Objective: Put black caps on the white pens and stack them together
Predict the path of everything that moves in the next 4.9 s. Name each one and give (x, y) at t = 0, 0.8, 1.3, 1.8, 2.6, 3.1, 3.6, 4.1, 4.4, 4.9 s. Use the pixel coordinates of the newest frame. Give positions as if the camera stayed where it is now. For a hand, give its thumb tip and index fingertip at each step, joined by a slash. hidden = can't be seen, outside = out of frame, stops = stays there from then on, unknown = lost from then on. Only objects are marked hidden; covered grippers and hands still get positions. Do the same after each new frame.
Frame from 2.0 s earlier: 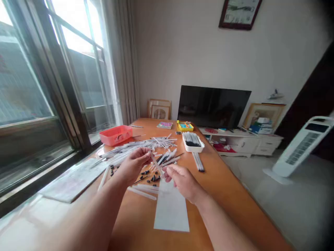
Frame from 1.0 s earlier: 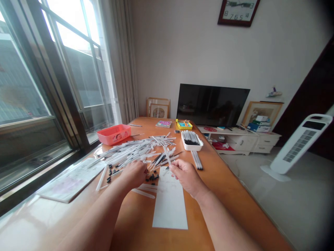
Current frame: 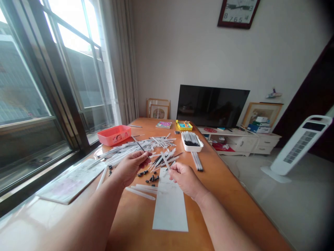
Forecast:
white pen barrel: (166, 163) (159, 170) (161, 170) (162, 162) (169, 161) (168, 160) (159, 166) stops
thin black ink refill: (140, 145) (143, 147) (151, 151) hidden hidden hidden hidden hidden hidden hidden
left hand: (150, 154)/(152, 157) (152, 155)/(155, 157) (158, 157)/(159, 162) (149, 149)/(151, 147) (146, 178)/(149, 178) (149, 177)/(149, 178) (148, 156)/(149, 153) (150, 157)/(152, 155) stops
right hand: (170, 170)/(170, 174) (164, 178)/(164, 180) (163, 177)/(164, 180) (165, 174)/(164, 175) (171, 170)/(171, 171) (171, 170)/(171, 172) (166, 176)/(165, 177) stops

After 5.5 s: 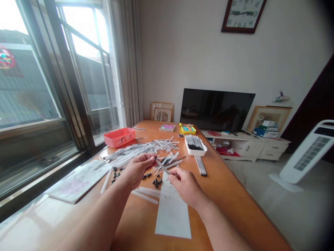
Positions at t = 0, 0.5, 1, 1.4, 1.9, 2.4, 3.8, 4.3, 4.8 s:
right hand: (170, 176)/(168, 179) (173, 168)/(171, 177) (174, 166)/(171, 176) (173, 166)/(170, 177) (174, 165)/(169, 178) (174, 165)/(168, 178) (173, 168)/(169, 181) (171, 169)/(168, 179) (174, 168)/(170, 179)

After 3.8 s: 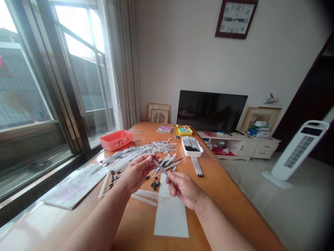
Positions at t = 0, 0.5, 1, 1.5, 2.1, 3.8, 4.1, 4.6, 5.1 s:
white pen barrel: (163, 170) (163, 170) (166, 172) (166, 171) (164, 176) (178, 169) (178, 170) (179, 168) (182, 165)
translucent pen cap: hidden hidden hidden hidden hidden hidden hidden (147, 163) (160, 171)
left hand: (152, 158)/(155, 157) (153, 158)/(154, 157) (154, 159)/(157, 158) (152, 157)/(157, 156) (155, 161)/(158, 161) (142, 176)/(141, 177) (141, 175)/(142, 175) (150, 165)/(152, 159) (157, 166)/(156, 166)
right hand: (171, 171)/(167, 184) (169, 172)/(166, 181) (171, 170)/(168, 182) (172, 169)/(168, 181) (164, 178)/(161, 184) (177, 167)/(178, 174) (177, 168)/(178, 174) (178, 167)/(178, 173) (181, 164)/(181, 165)

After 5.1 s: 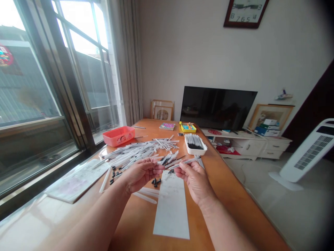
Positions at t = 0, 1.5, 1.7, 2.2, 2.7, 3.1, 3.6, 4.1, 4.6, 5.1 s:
white pen barrel: (184, 163) (182, 163) (183, 163) (182, 164) (182, 164) (173, 163) (175, 163) (209, 164) (205, 165) (203, 163)
left hand: (158, 163)/(157, 163) (166, 168)/(167, 172) (167, 169)/(167, 172) (167, 169)/(167, 172) (167, 168)/(166, 172) (160, 163)/(158, 165) (158, 159)/(157, 156) (153, 156)/(152, 157) stops
right hand: (182, 162)/(183, 163) (180, 163)/(180, 163) (180, 163)/(179, 163) (179, 162)/(179, 163) (178, 163)/(178, 164) (187, 161)/(186, 163) (186, 171)/(184, 172) (211, 169)/(212, 172) (209, 171)/(207, 172) (207, 170)/(205, 170)

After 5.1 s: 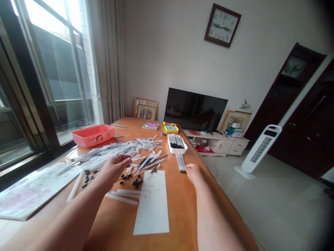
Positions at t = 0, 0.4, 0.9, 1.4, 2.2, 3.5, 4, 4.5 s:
white pen barrel: hidden hidden hidden hidden hidden (132, 203) (132, 203) (139, 174)
left hand: (135, 158)/(132, 159) (133, 158)/(131, 160) (122, 167)/(125, 166) (135, 173)/(136, 174) (126, 170)/(127, 172) (137, 196)/(140, 193) (137, 194)/(141, 192) (140, 175)/(142, 176)
right hand: (187, 168)/(185, 168) (187, 168)/(185, 169) (185, 163)/(182, 164) (169, 168)/(167, 170) (167, 168)/(165, 172) (164, 166)/(162, 168) stops

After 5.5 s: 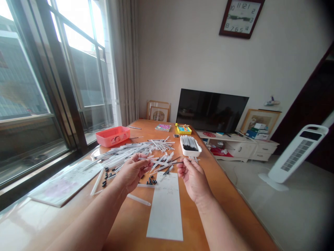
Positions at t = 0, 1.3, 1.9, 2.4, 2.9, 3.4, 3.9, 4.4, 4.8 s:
white pen barrel: (147, 158) (161, 188) (160, 161) (160, 168) (164, 169) (164, 171) (161, 171) stops
thin black ink refill: (183, 162) (181, 167) (168, 171) hidden hidden hidden hidden hidden hidden
left hand: (151, 161)/(145, 159) (168, 190)/(170, 186) (164, 175)/(161, 175) (164, 172)/(161, 172) (139, 171)/(140, 171) (141, 177)/(144, 175) (148, 162)/(148, 159) (149, 159)/(149, 157) (150, 159)/(150, 158)
right hand: (186, 159)/(183, 161) (185, 158)/(180, 158) (174, 165)/(169, 167) (161, 180)/(159, 179) (170, 180)/(167, 180) (171, 180)/(168, 182) (169, 180)/(165, 181) (166, 180)/(161, 179) (167, 180)/(161, 178)

